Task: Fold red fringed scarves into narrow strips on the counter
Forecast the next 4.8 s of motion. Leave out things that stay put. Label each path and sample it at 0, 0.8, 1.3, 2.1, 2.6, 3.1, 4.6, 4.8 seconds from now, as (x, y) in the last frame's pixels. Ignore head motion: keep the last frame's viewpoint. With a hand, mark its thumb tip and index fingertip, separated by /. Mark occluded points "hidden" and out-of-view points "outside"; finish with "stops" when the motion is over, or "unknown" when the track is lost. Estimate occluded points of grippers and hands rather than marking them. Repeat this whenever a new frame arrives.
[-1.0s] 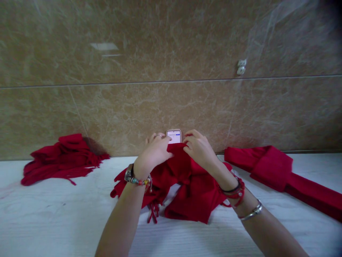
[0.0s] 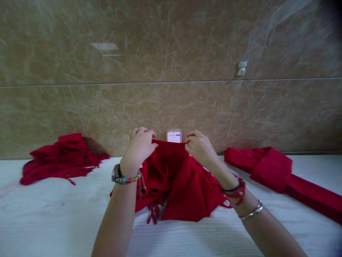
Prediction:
red fringed scarf: (174, 175) (176, 177) (174, 173) (179, 175) (172, 172) (171, 168) (167, 173) (164, 174)
left hand: (155, 143)/(156, 140) (174, 138)/(172, 141) (163, 130)/(161, 135) (177, 143)/(176, 146) (166, 129)/(167, 136) (162, 127)/(162, 135) (157, 129)/(158, 133) (157, 129)/(158, 133)
right hand: (187, 144)/(183, 146) (189, 141)/(187, 141) (191, 142)/(188, 142) (187, 146)/(184, 148) (186, 141)/(181, 143) (189, 144)/(184, 141) (166, 155)/(172, 143) (167, 157)/(170, 153)

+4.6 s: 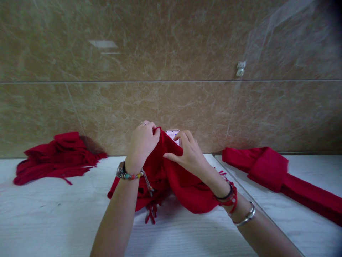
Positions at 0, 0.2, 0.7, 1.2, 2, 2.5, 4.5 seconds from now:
red fringed scarf: (166, 173) (163, 173) (166, 161) (166, 170) (159, 164) (164, 170) (146, 178)
left hand: (156, 128)/(157, 132) (156, 128)/(157, 132) (140, 124)/(140, 129) (170, 149)/(170, 140) (129, 128)/(130, 128) (165, 149)/(166, 144) (123, 166)/(117, 161)
right hand: (165, 155)/(171, 142) (165, 157)/(168, 153) (197, 135)/(193, 136) (190, 140)/(185, 141) (193, 139)/(188, 139) (200, 135)/(194, 133) (187, 177)/(183, 171)

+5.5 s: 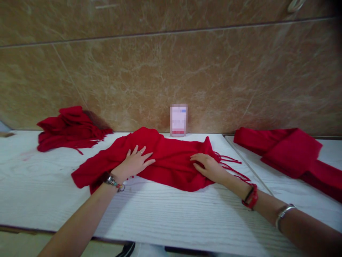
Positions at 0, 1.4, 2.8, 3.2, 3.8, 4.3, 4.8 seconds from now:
red fringed scarf: (155, 158) (149, 160) (150, 176) (150, 175) (143, 174) (146, 177) (145, 174)
left hand: (149, 160)/(152, 154) (167, 177)/(172, 163) (173, 158)/(169, 146) (180, 155)/(177, 144) (164, 143)/(164, 138) unknown
right hand: (195, 164)/(189, 162) (227, 176)/(227, 187) (198, 173)/(193, 158) (203, 157)/(199, 148) (170, 144)/(166, 141) (177, 146)/(176, 140) (196, 145)/(194, 140)

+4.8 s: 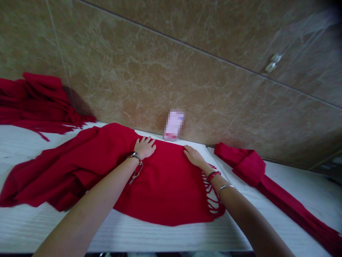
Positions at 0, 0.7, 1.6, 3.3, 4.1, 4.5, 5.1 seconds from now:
red fringed scarf: (128, 175) (123, 173) (123, 171) (118, 174) (113, 174) (112, 173) (120, 170)
right hand: (184, 151)/(183, 146) (191, 150)/(189, 141) (190, 150)/(186, 143) (195, 147)/(192, 147) (194, 157)/(190, 154) (204, 154)/(201, 150) (197, 179)/(190, 169)

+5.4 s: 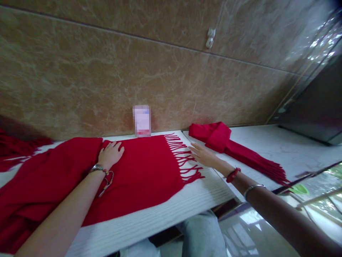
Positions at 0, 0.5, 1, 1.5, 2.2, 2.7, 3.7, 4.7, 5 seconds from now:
red fringed scarf: (91, 182) (101, 175) (100, 173) (97, 174) (98, 175) (101, 173) (111, 169) (105, 171) (104, 172)
left hand: (122, 147)/(121, 143) (157, 173)/(161, 162) (156, 169)/(159, 161) (156, 170)/(159, 160) (158, 176)/(162, 165) unknown
right hand: (191, 154)/(185, 149) (187, 182)/(183, 183) (177, 171)/(171, 170) (171, 178)/(164, 169) (186, 183)/(185, 186) (207, 170)/(203, 173) (189, 166)/(191, 170) (189, 160)/(185, 164) (191, 151)/(185, 154)

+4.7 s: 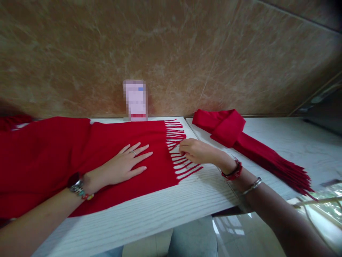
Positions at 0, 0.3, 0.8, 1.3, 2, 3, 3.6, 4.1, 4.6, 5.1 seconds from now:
red fringed scarf: (80, 161) (78, 162) (79, 162) (80, 163) (82, 164) (85, 165) (85, 165) (81, 164) (87, 167) (90, 167)
right hand: (188, 153)/(182, 158) (191, 143)/(183, 146) (197, 141)/(193, 146) (197, 142)/(193, 145) (188, 140)/(180, 140) (184, 133)/(180, 131) (178, 132)/(173, 131) (180, 131)/(178, 132) (172, 128)/(169, 128) (173, 129)/(169, 124)

